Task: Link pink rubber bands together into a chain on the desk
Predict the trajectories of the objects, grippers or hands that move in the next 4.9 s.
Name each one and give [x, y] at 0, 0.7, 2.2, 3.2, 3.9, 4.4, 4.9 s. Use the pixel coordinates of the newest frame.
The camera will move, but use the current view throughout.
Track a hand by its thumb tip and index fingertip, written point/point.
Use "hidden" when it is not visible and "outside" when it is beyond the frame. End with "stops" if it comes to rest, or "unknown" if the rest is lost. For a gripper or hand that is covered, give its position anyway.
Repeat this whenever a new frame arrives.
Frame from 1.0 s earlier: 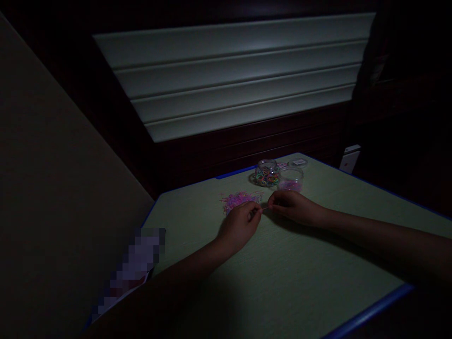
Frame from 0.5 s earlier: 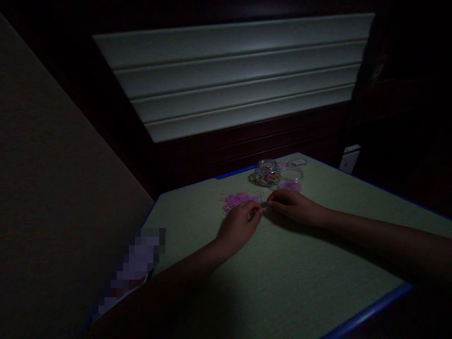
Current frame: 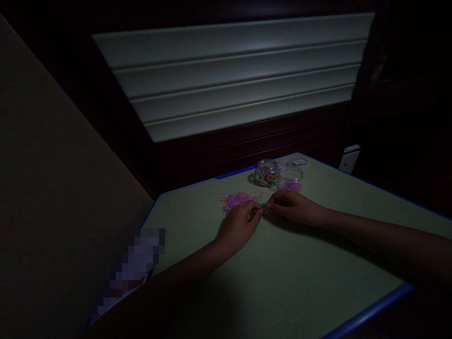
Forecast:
small pink rubber band: [264, 209] [265, 209] [266, 209] [297, 167] [296, 171] hidden hidden
right hand: [269, 207]/[269, 213] [270, 208]/[271, 213] [273, 207]/[272, 210] [301, 168]/[301, 169] [300, 172]/[302, 173] [298, 173]/[301, 175] [279, 196]/[275, 195]

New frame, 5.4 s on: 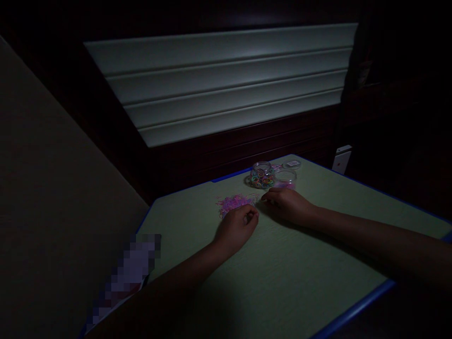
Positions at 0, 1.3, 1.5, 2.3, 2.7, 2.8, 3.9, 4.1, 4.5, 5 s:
left hand: [257, 215]/[259, 218] [256, 217]/[257, 219] [255, 216]/[257, 218] [256, 217]/[258, 220] [255, 217]/[257, 219] [255, 216]/[257, 219] [251, 210]/[252, 211] [251, 210]/[252, 211] [252, 208]/[252, 206] [252, 208]/[253, 206]
right hand: [268, 205]/[263, 203] [260, 200]/[263, 196] [258, 203]/[263, 199] [263, 199]/[263, 202] [265, 196]/[262, 198] [265, 196]/[262, 198] [261, 202]/[258, 206] stops

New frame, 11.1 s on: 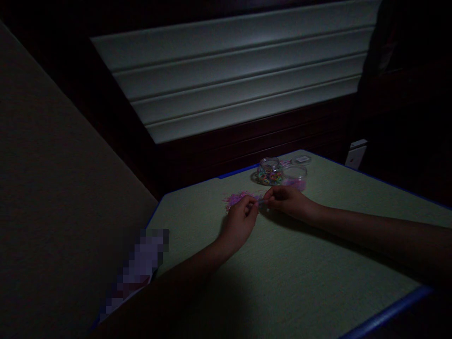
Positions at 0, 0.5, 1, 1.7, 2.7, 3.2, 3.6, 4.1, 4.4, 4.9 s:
right hand: [267, 203]/[266, 202] [267, 202]/[265, 200] [267, 197]/[265, 200] [267, 194]/[268, 204] [265, 198]/[267, 205] stops

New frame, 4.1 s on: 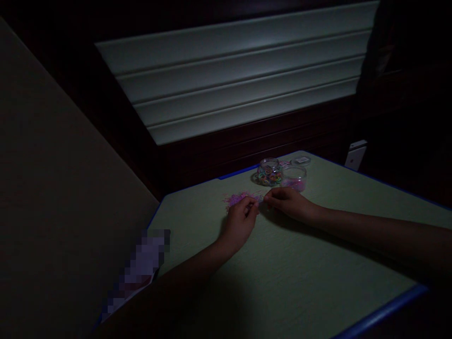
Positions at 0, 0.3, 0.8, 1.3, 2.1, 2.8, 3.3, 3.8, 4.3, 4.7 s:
small pink rubber band: [261, 201] [260, 201] [262, 201] [262, 201] [262, 202] [273, 190] [297, 164] [295, 169] hidden hidden
right hand: [265, 198]/[266, 206] [264, 198]/[265, 205] [266, 198]/[266, 205] [265, 200]/[265, 204] [269, 201]/[266, 204] [280, 195]/[279, 196] [304, 165]/[305, 167] [301, 170]/[302, 172] [284, 183]/[282, 182] [275, 200]/[271, 200]

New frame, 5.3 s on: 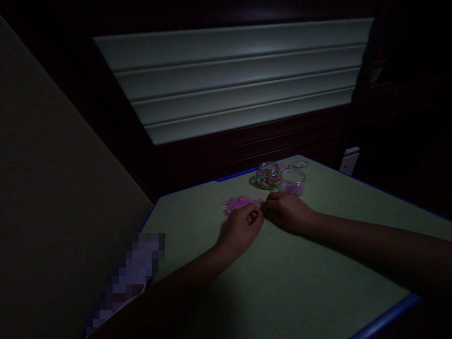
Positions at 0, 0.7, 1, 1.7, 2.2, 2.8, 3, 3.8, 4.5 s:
left hand: [260, 215]/[262, 218] [260, 215]/[261, 218] [259, 215]/[261, 218] [259, 213]/[260, 216] [256, 208]/[257, 205] stops
right hand: [267, 212]/[264, 213] [267, 212]/[268, 210] [268, 209]/[268, 210] [267, 203]/[265, 206] [265, 203]/[265, 210] [265, 204]/[265, 210] [265, 204]/[265, 209] [266, 197]/[266, 207] [265, 201]/[264, 205]

